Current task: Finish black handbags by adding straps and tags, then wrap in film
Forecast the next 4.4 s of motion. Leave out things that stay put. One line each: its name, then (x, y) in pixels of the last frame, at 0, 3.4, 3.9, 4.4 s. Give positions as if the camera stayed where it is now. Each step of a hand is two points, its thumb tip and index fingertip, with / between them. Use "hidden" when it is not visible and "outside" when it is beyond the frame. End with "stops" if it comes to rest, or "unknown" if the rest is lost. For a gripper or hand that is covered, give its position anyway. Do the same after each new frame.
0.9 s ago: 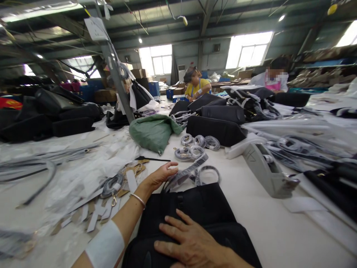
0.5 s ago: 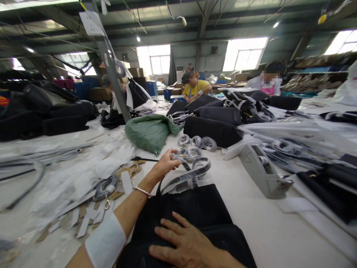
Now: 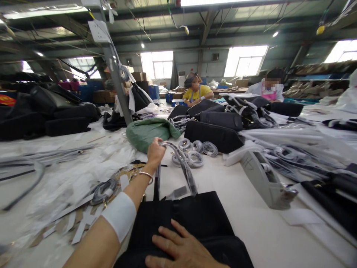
black handbag: (181, 238) (185, 218) stops
white foam roll: hidden (277, 135) (270, 120) (201, 152)
right hand: outside/(149, 262) (267, 141)/(263, 142) (273, 126)/(275, 126) (216, 158)/(216, 152)

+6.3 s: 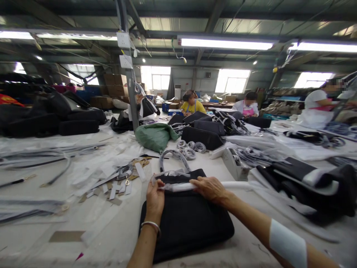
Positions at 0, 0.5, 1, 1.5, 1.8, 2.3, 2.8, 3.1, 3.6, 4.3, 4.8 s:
black handbag: (184, 212) (184, 212) (184, 212) (184, 212) (184, 212) (184, 212) (195, 224) (191, 223) (178, 221) (169, 211) (167, 211)
white foam roll: (204, 185) (218, 161) (180, 180) (193, 176) (181, 177) (176, 187) hidden hidden hidden hidden hidden
long clear plastic film strip: (167, 187) (181, 147) (171, 181) (194, 176) (181, 179) (174, 187) (154, 188) (134, 200) stops
left hand: (159, 179)/(156, 175) (153, 179)/(152, 176) (154, 177)/(157, 177) (155, 178)/(158, 176) (154, 178)/(157, 177) (186, 191)/(182, 198) (181, 190)/(178, 193) (175, 191)/(169, 200) (176, 190)/(168, 202) (174, 190)/(170, 199) (172, 192)/(172, 196)
right hand: (196, 189)/(192, 184) (223, 167)/(221, 163) (175, 189)/(174, 177) (252, 169)/(252, 171) (217, 168)/(213, 161) (193, 186)/(190, 182) (185, 200)/(185, 197) (185, 198)/(188, 195) (205, 192)/(210, 197) (207, 193)/(211, 190) (203, 191)/(208, 188)

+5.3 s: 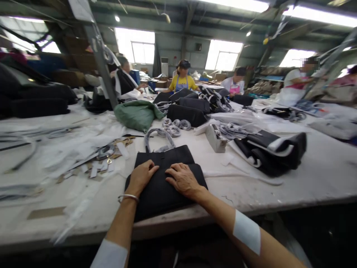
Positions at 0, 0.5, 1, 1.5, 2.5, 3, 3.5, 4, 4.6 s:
black handbag: (165, 182) (166, 184) (168, 168) (168, 158) (167, 165) stops
long clear plastic film strip: (220, 174) (220, 174) (220, 174) (220, 174) (220, 174) (220, 174) (220, 163) (220, 153) (220, 151)
left hand: (156, 166)/(154, 170) (117, 201)/(140, 184) (135, 175)/(138, 175) (142, 156)/(148, 149) (168, 172)/(172, 161) (171, 176)/(173, 163) stops
right hand: (167, 180)/(166, 174) (205, 212)/(186, 178) (198, 165)/(196, 156) (184, 145)/(190, 148) (162, 162)/(159, 156) (207, 159)/(208, 162) unknown

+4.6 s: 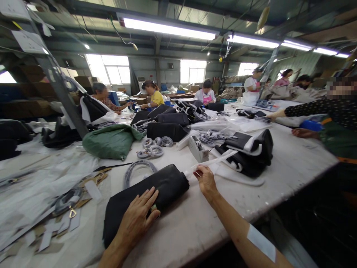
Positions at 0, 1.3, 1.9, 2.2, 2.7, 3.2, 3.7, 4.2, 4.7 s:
black handbag: (146, 200) (144, 199) (146, 201) (148, 201) (150, 200) (153, 197) stops
long clear plastic film strip: (204, 165) (162, 184) (163, 186) (162, 189) (148, 200) (156, 197) (151, 199) (146, 200) (137, 207)
left hand: (157, 210)/(159, 192) (150, 202)/(154, 194) (141, 192)/(143, 201) (139, 196)/(142, 202) (141, 201)/(146, 199) (108, 230)/(107, 226) (87, 257)/(105, 232) outside (107, 220)/(117, 222)
right hand: (199, 166)/(201, 167) (150, 187)/(152, 192) (143, 207)/(140, 202) (145, 210)/(140, 197) (159, 198)/(156, 181) (147, 224)/(142, 201) (146, 226)/(140, 203) (146, 225)/(138, 205) (146, 226)/(136, 209)

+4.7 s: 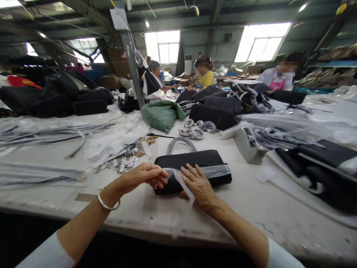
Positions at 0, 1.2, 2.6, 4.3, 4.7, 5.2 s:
long clear plastic film strip: (187, 174) (197, 172) (190, 173) (191, 173) (198, 172) (194, 174)
left hand: (161, 172)/(165, 177) (196, 171)/(192, 172) (173, 174)/(173, 176) (195, 178)/(198, 176) (194, 176)/(201, 172) (181, 167)/(183, 168)
right hand: (182, 191)/(177, 174) (180, 193)/(179, 173) (191, 170)/(188, 167) (204, 167)/(200, 170) (221, 164)/(219, 167) (219, 165)/(222, 171)

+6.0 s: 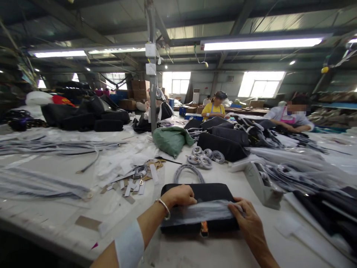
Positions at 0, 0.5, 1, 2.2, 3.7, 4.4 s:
black handbag: (199, 207) (197, 207) (193, 208) (195, 206) (197, 199) (196, 197)
long clear plastic film strip: (199, 212) (197, 211) (194, 208) (193, 208) (251, 203) (256, 200)
left hand: (194, 205)/(189, 207) (188, 207)/(187, 206) (188, 206)/(183, 204) (188, 207)/(183, 207) (250, 215)/(239, 209) (248, 212)/(238, 207)
right hand: (230, 204)/(233, 210) (230, 201)/(233, 208) (226, 199)/(227, 197) (207, 197)/(204, 194) (258, 174)/(259, 180) (271, 177)/(275, 184)

